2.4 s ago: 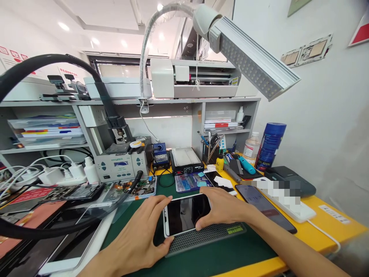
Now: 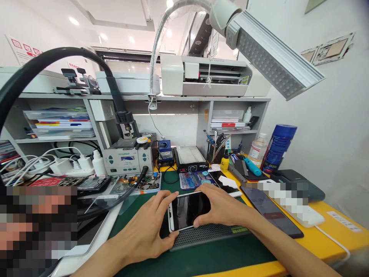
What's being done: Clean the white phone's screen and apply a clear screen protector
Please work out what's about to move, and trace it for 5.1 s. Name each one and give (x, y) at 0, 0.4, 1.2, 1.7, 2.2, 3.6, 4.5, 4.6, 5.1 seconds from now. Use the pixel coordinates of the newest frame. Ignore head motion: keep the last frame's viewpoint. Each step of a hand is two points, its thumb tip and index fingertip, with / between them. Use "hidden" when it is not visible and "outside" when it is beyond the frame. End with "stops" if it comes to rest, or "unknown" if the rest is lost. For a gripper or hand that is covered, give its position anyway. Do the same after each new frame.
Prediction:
white phone: (193, 210) (193, 210) (192, 213) (192, 211) (191, 211) (187, 212) (186, 214) stops
left hand: (171, 229)/(178, 195) (171, 230)/(179, 195) (173, 233)/(178, 194) (173, 234)/(178, 195) (169, 234)/(176, 194) (156, 226)/(170, 190) (156, 224)/(170, 189) (158, 224)/(170, 190) (165, 238)/(173, 191)
right hand: (195, 228)/(197, 200) (192, 231)/(198, 201) (181, 201)/(203, 205) (176, 197)/(199, 204) (177, 214)/(189, 205) (166, 218)/(185, 207) (174, 197)/(188, 208) (176, 195)/(187, 207) (176, 218)/(179, 206)

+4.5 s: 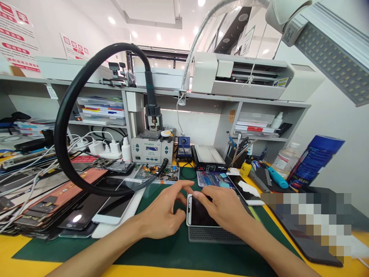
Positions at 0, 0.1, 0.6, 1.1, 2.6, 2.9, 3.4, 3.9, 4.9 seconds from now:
left hand: (179, 213)/(194, 184) (181, 214)/(195, 185) (188, 229)/(197, 186) (187, 230)/(198, 189) (185, 230)/(198, 189) (182, 229)/(199, 191) (184, 229)/(197, 200) (184, 231)/(197, 199) (184, 223)/(197, 196)
right hand: (197, 192)/(208, 206) (199, 190)/(208, 205) (197, 212)/(199, 202) (195, 195)/(206, 207) (189, 211)/(196, 201) (189, 223)/(195, 202) (189, 224)/(194, 199) (198, 228)/(202, 203) (241, 232)/(228, 205)

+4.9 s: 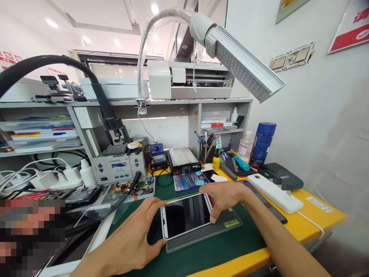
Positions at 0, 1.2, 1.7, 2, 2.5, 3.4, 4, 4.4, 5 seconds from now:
white phone: (187, 215) (189, 215) (186, 215) (186, 216) (185, 216) (185, 206) (176, 189) (160, 196) (170, 207)
left hand: (159, 236)/(169, 203) (160, 237)/(168, 207) (159, 242)/(168, 209) (160, 243)/(168, 209) (160, 242)/(167, 204) (153, 205)/(160, 191) (175, 180)/(178, 175) (163, 183)/(168, 182) (164, 183)/(181, 190)
right hand: (213, 224)/(203, 201) (195, 196)/(209, 201) (179, 200)/(197, 202) (175, 200)/(194, 203) (164, 204)/(184, 208) (192, 199)/(191, 195) (184, 189)/(187, 186) (213, 167)/(215, 169) (216, 174)/(219, 173)

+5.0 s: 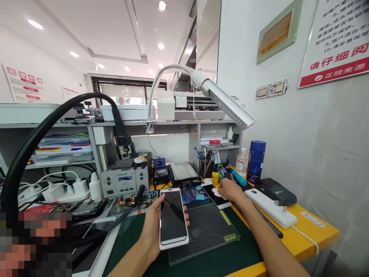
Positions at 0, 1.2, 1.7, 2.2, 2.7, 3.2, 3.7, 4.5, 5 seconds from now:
white phone: (173, 218) (170, 215) (177, 224) (176, 223) (180, 231) (182, 233) (181, 232) (182, 234) (178, 227)
white cleaning cloth: (218, 192) (182, 221) (190, 199) (195, 196) (190, 210) (191, 204) (194, 205) (192, 207) (194, 201)
left hand: (168, 195)/(183, 202) (170, 194)/(175, 202) (175, 195)/(190, 213) (173, 194)/(192, 208) (179, 200)/(198, 220) (179, 202)/(201, 227) (179, 202)/(200, 221) (180, 204)/(199, 236) (176, 198)/(198, 211)
right hand: (214, 188)/(217, 188) (177, 218)/(186, 214) (186, 191)/(185, 199) (189, 188)/(195, 199) (182, 205)/(186, 204) (184, 197)/(192, 207) (186, 198)/(190, 208) (183, 199)/(190, 207) (187, 192)/(191, 204)

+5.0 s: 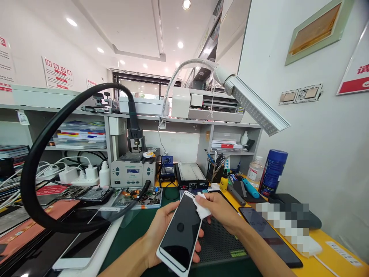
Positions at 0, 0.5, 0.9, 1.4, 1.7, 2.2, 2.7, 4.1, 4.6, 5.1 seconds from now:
white phone: (182, 232) (181, 231) (183, 233) (179, 229) (180, 228) (180, 228) (176, 223) (180, 225) (180, 227) (186, 239)
white cleaning cloth: (202, 207) (204, 205) (201, 205) (203, 199) (197, 195) (197, 195) (184, 214) (188, 210) (198, 194) (196, 195)
left hand: (182, 200)/(205, 218) (181, 199)/(203, 217) (183, 201)/(204, 221) (179, 198)/(198, 217) (178, 199)/(196, 218) (179, 199)/(197, 218) (178, 196)/(188, 206) (184, 218)/(193, 217) (176, 196)/(198, 217) (187, 207)/(207, 229)
right hand: (195, 196)/(197, 209) (197, 193)/(201, 208) (195, 193)/(203, 208) (203, 191)/(202, 195) (197, 194)/(197, 193) (199, 195)/(198, 195) (191, 216)/(188, 216) (184, 211)/(187, 217) (195, 191)/(194, 203) (194, 192)/(193, 207)

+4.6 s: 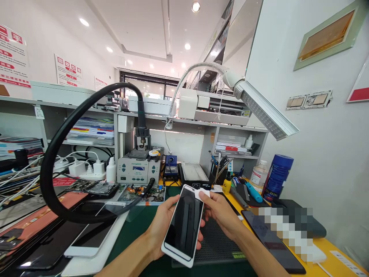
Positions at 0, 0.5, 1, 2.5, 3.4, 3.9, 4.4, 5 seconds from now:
white phone: (185, 224) (191, 237) (191, 226) (176, 205) (188, 221) (191, 220) (187, 219) (180, 207)
white cleaning cloth: (202, 194) (201, 194) (195, 195) (190, 221) (208, 190) (209, 189) (195, 205) (176, 228)
left hand: (181, 194)/(202, 215) (192, 206)/(211, 228) (188, 196)/(205, 217) (169, 186)/(186, 191) (184, 196)/(204, 210) (191, 201)/(206, 217) (188, 195)/(201, 210) (176, 188)/(190, 197)
right hand: (200, 191)/(198, 202) (199, 191)/(197, 206) (194, 193)/(192, 197) (187, 222)/(186, 214) (204, 189)/(201, 198) (204, 187)/(201, 197) unknown

